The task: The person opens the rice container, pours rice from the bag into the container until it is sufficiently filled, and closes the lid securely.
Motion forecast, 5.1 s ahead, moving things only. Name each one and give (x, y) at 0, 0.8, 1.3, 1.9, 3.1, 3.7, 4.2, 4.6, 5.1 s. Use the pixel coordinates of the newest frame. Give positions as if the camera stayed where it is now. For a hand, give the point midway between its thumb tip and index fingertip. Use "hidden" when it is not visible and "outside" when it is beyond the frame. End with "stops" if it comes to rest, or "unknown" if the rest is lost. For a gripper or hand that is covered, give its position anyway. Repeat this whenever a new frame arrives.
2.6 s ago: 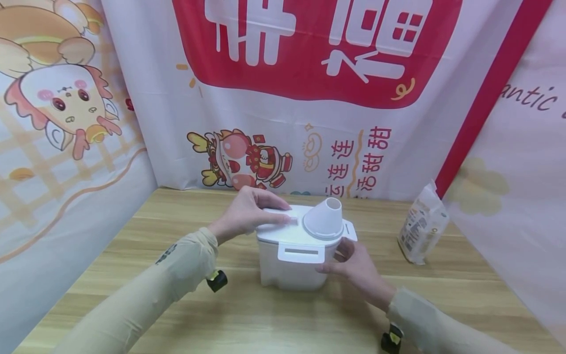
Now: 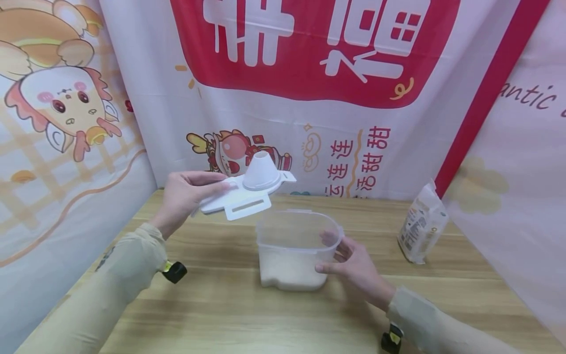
white plastic lid with funnel spout: (245, 191) (211, 194) (204, 199) (201, 212) (197, 223) stops
left hand: (223, 182) (190, 185) (187, 194) (185, 206) (186, 221) (203, 191) (234, 217) (244, 230) (254, 237)

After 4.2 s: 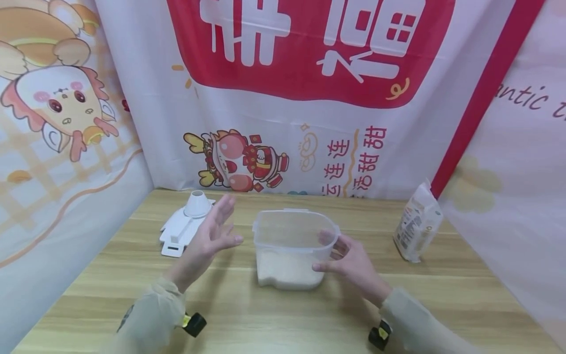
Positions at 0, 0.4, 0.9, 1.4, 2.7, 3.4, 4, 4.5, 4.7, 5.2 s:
left hand: (231, 215) (240, 229) (250, 235) (257, 238) stops
right hand: (313, 248) (313, 248) (313, 247) (313, 247) (372, 236) (431, 236) (441, 227) (429, 222) (426, 222) (423, 222)

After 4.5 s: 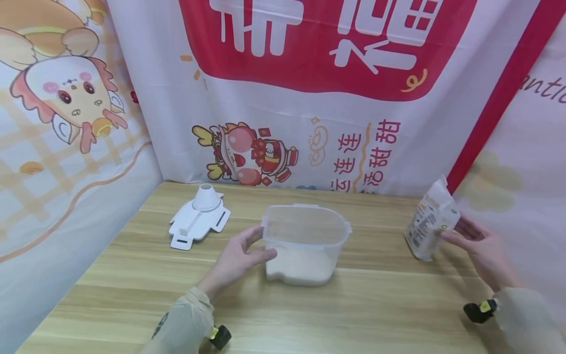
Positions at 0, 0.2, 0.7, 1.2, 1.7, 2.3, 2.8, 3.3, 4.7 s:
right hand: (444, 221) (441, 221) (437, 220) (436, 223) stops

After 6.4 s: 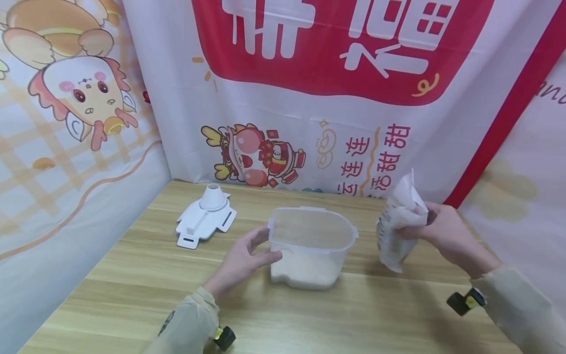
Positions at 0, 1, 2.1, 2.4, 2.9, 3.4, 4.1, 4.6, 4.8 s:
white printed rice bag: (399, 222) (369, 210) (348, 211) (348, 211) (344, 211) (339, 211) (334, 212) (329, 215) (328, 216)
right hand: (393, 222) (359, 209) (341, 209) (340, 209) (339, 209) (332, 207) (330, 210) (325, 214) (324, 215)

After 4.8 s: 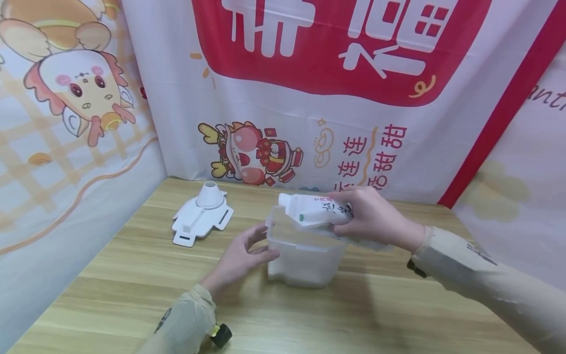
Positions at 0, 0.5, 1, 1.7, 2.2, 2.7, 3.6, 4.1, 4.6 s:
right hand: (321, 213) (322, 217) (323, 217) (328, 219) (327, 219) (328, 225) (326, 220) stops

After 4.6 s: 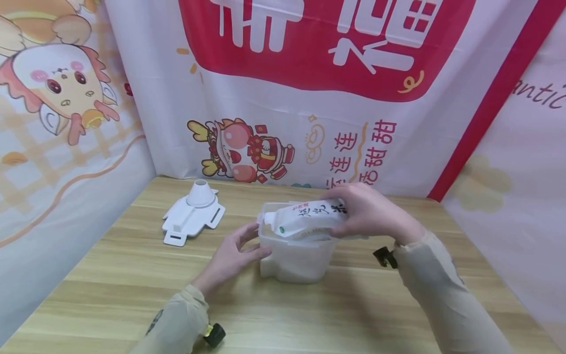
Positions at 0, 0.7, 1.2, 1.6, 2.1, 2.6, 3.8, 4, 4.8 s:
right hand: (318, 218) (327, 217) (326, 217) (323, 215) (322, 216) (322, 215) (318, 211) (319, 210) (322, 207)

